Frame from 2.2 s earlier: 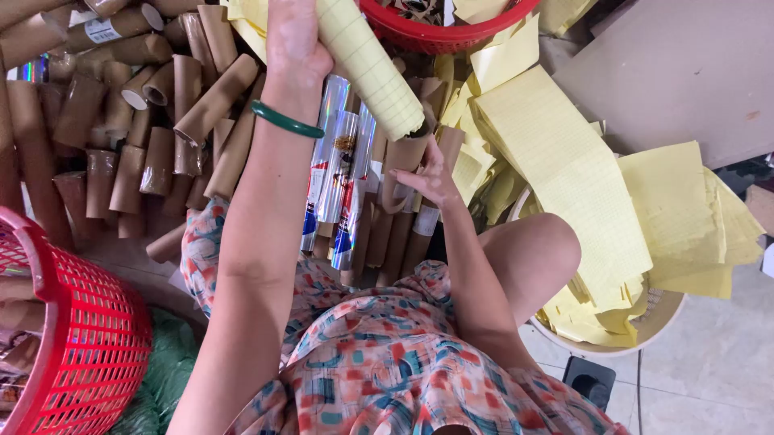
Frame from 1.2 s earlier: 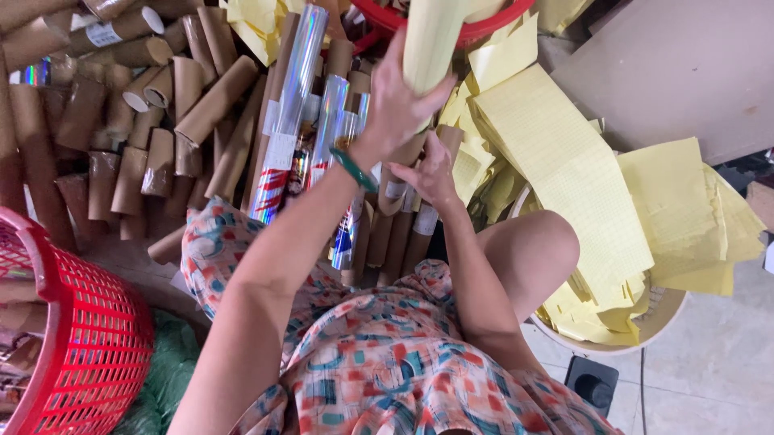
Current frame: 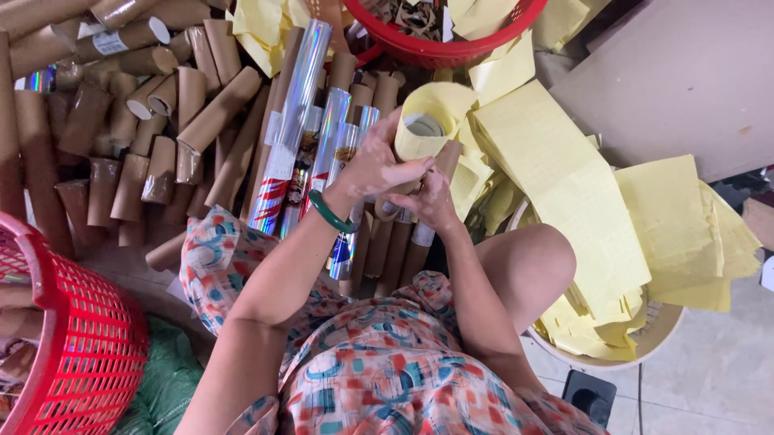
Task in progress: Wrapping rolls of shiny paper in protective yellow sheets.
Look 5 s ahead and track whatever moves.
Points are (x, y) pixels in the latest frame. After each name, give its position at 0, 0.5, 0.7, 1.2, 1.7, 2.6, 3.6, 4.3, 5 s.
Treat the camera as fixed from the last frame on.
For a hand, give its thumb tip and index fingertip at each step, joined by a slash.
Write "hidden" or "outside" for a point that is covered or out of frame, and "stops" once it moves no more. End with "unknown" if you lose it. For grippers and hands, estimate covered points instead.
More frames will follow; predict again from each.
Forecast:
yellow paper-wrapped roll: (426, 127) (417, 152) (412, 154) (411, 130) (441, 105) hidden hidden hidden hidden
brown cardboard mailing tube: (399, 193) (396, 195) (399, 191) (394, 179) (409, 145) (417, 167) stops
small holographic roll with cartoon print: (345, 151) (345, 151) (345, 151) (345, 151) (345, 151) (345, 151) (345, 151) (281, 153) (350, 161)
holographic roll with red and blue print: (327, 151) (327, 151) (327, 151) (327, 151) (327, 151) (327, 151) (327, 151) (305, 138) (351, 147)
holographic roll with red and blue print: (348, 224) (348, 224) (348, 224) (348, 224) (348, 224) (348, 224) (348, 224) (332, 179) (370, 176)
left hand: (428, 162)/(428, 114) (420, 173)/(427, 144) (408, 156)/(411, 144) (409, 134)/(402, 128) (419, 179)/(402, 114) (369, 184)/(367, 176) (318, 183)/(302, 169) (345, 191)/(302, 166) (374, 208)/(365, 172)
right hand: (387, 196)/(402, 169) (393, 196)/(409, 173) (388, 188)/(412, 148) (396, 160)/(421, 129) (432, 129)/(449, 121) (428, 147)/(466, 121) (356, 197)/(351, 168) (348, 201)/(361, 173) (384, 184)/(393, 177)

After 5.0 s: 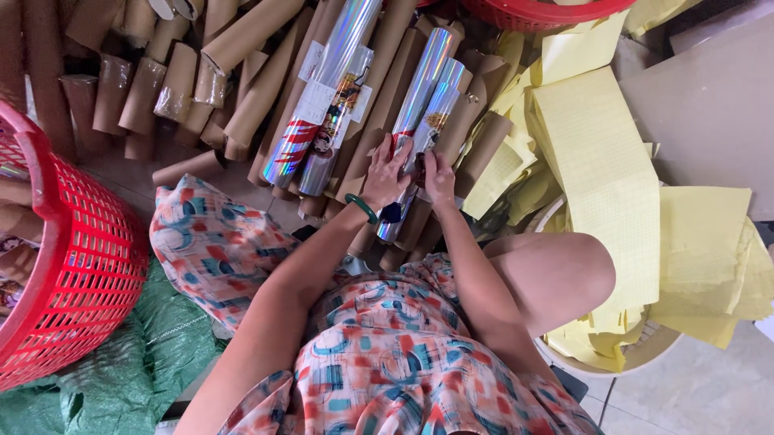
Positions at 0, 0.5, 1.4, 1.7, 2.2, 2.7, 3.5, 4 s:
small holographic roll with cartoon print: (429, 130) (422, 118) (319, 32) (323, 37) (359, 48) (418, 107) (440, 113) (455, 120)
holographic roll with red and blue print: (411, 111) (388, 102) stops
holographic roll with red and blue print: (423, 147) (406, 136) stops
plain cardboard tube: (252, 29) (252, 29) (260, 22) (278, 32) (323, 20) (390, 87) (390, 75) (340, 23)
left hand: (409, 179)/(410, 139) (399, 156)/(397, 136) (286, 38)/(278, 16) (290, 47)/(278, 27) (337, 60)/(324, 40) (389, 117)/(375, 93) (394, 113)/(372, 88) (348, 81)/(322, 50)
right hand: (424, 156)/(433, 150) (410, 146)/(421, 139) (329, 54)/(339, 53) (332, 59)/(341, 60) (366, 74)/(375, 69) (414, 124)/(420, 119) (424, 134)/(450, 122) (448, 118)/(467, 123)

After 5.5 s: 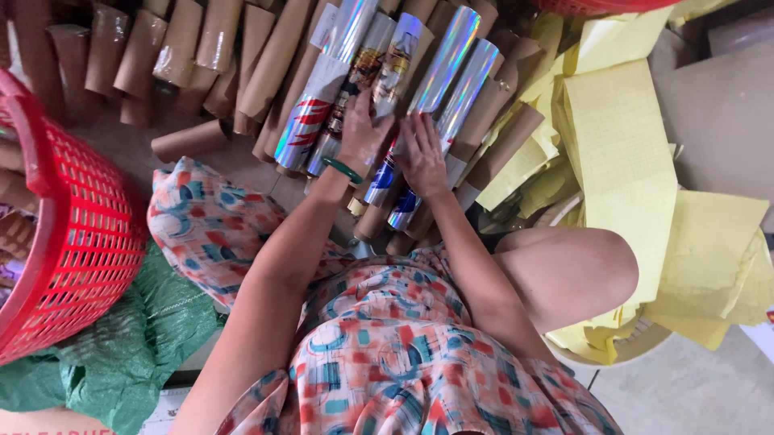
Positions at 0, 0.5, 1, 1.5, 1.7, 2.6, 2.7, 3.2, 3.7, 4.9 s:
small holographic roll with cartoon print: (392, 79) (405, 74) (396, 70) (396, 70) (396, 70) (396, 70) (396, 70) (372, 64) (392, 105) (373, 110)
holographic roll with red and blue print: (424, 103) (424, 103) (424, 103) (434, 97) (429, 90) (345, 76) (345, 76) hidden hidden hidden
holographic roll with red and blue print: (445, 133) (445, 133) (454, 126) (488, 132) (490, 132) (449, 135) stops
plain cardboard tube: hidden hidden hidden (457, 100) (457, 100) (405, 90) (433, 89) (419, 114) stops
left hand: (391, 115)/(369, 88) (386, 116)/(400, 82) (397, 135)/(399, 114) (407, 145)/(401, 92) (400, 123)/(387, 83) (393, 137)/(377, 88) (411, 153)/(397, 102) (375, 111)/(378, 78) (394, 142)/(379, 99) (390, 142)/(375, 103)
right hand: (404, 152)/(408, 116) (418, 162)/(472, 126) (435, 155)/(439, 129) (453, 160)/(467, 143) (456, 161)/(466, 143) (430, 153)/(430, 140) (436, 147)/(440, 136) (438, 149)/(438, 120) (432, 142)/(434, 120) (426, 145)/(423, 111)

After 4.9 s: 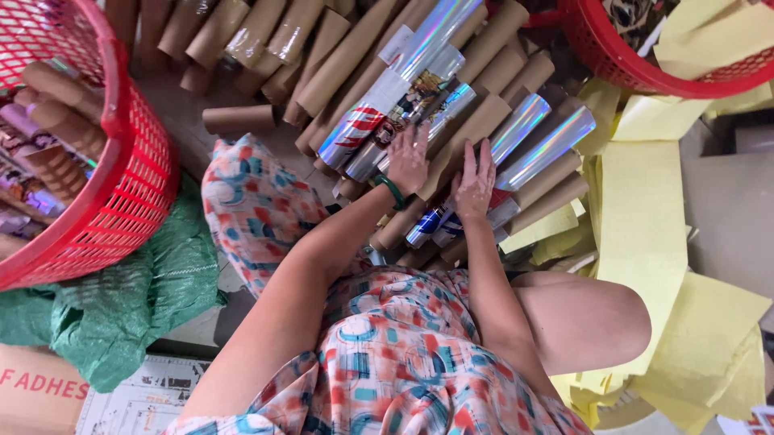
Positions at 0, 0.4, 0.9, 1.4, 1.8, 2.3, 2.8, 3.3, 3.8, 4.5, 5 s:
small holographic roll with cartoon print: (433, 124) (403, 149) (403, 149) (403, 149) (403, 149) (403, 149) hidden hidden hidden hidden hidden
long holographic roll with red and blue print: hidden hidden hidden outside outside outside (400, 68) (452, 139) (440, 164) (428, 193) hidden
long cardboard tube: hidden hidden hidden outside outside outside (446, 44) (480, 185) (478, 192) (480, 204) hidden
left hand: (426, 162)/(425, 122) (435, 161)/(428, 128) (322, 8)/outside outside outside outside outside (503, 122)/(495, 75) (495, 128)/(497, 89) (281, 36)/(271, 11) outside
right hand: (460, 174)/(469, 142) (445, 164)/(453, 135) (321, 3)/outside outside outside outside outside (506, 132)/(549, 123) (491, 127)/(526, 110) (283, 31)/outside outside

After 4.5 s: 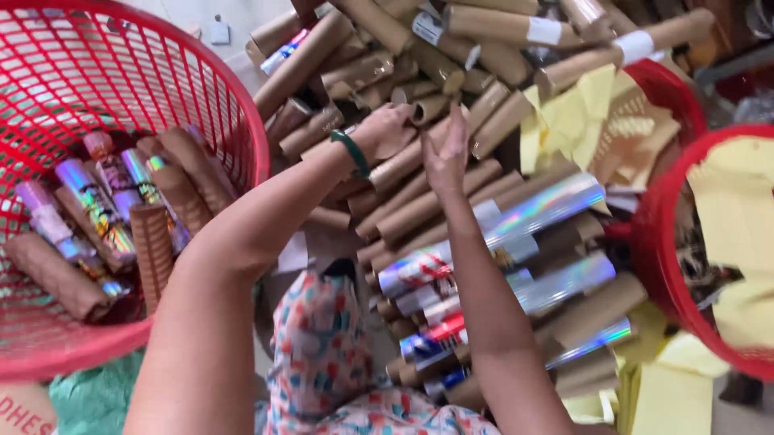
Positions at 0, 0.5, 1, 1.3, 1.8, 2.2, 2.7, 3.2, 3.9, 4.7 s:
long cardboard tube: outside outside outside outside outside outside (498, 17) (486, 29) (455, 8) (455, 21)
short taped cardboard tube: hidden (352, 7) outside outside outside (369, 6) (374, 38) (380, 75) stops
left hand: (412, 133)/(411, 114) (368, 35)/outside (428, 50)/outside (434, 39)/outside (407, 54)/(417, 23) (445, 60)/(449, 30) (454, 94)/(445, 81) (420, 106)/(427, 90) (429, 48)/(405, 19) (406, 29)/outside
right hand: (423, 132)/(457, 101) (395, 75)/(421, 22) (429, 44)/outside (447, 57)/(459, 13) (461, 57)/(468, 25) (475, 66)/(473, 32) (470, 94)/(468, 61) (454, 109)/(445, 87) (428, 91)/(414, 68) (423, 92)/(409, 70)

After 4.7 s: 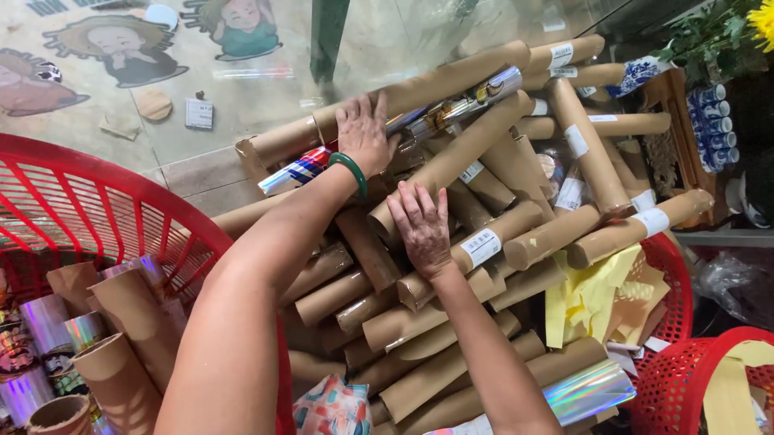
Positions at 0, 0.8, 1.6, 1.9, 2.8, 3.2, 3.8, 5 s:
long cardboard tube: (450, 163) (545, 196) (500, 201) (504, 206) (511, 215) (497, 224) (483, 215) outside
long cardboard tube: (421, 91) (510, 173) (467, 187) (467, 187) (467, 187) (461, 206) (445, 195) hidden
wide holographic roll with red and blue print: (339, 151) (339, 151) (359, 135) (368, 130) (472, 234) (529, 301) (527, 302) outside
left hand: (390, 138)/(378, 93) (440, 200)/(448, 171) (351, 158)/(370, 122) (355, 141)/(363, 106) (434, 232)/(432, 211) (457, 239)/(455, 215) (426, 217)/(424, 208) outside
right hand: (403, 217)/(392, 195) (460, 243)/(444, 216) (379, 221)/(398, 177) (384, 224)/(403, 181) (448, 272)/(449, 247) (476, 271)/(478, 256) (474, 287)/(477, 268) outside

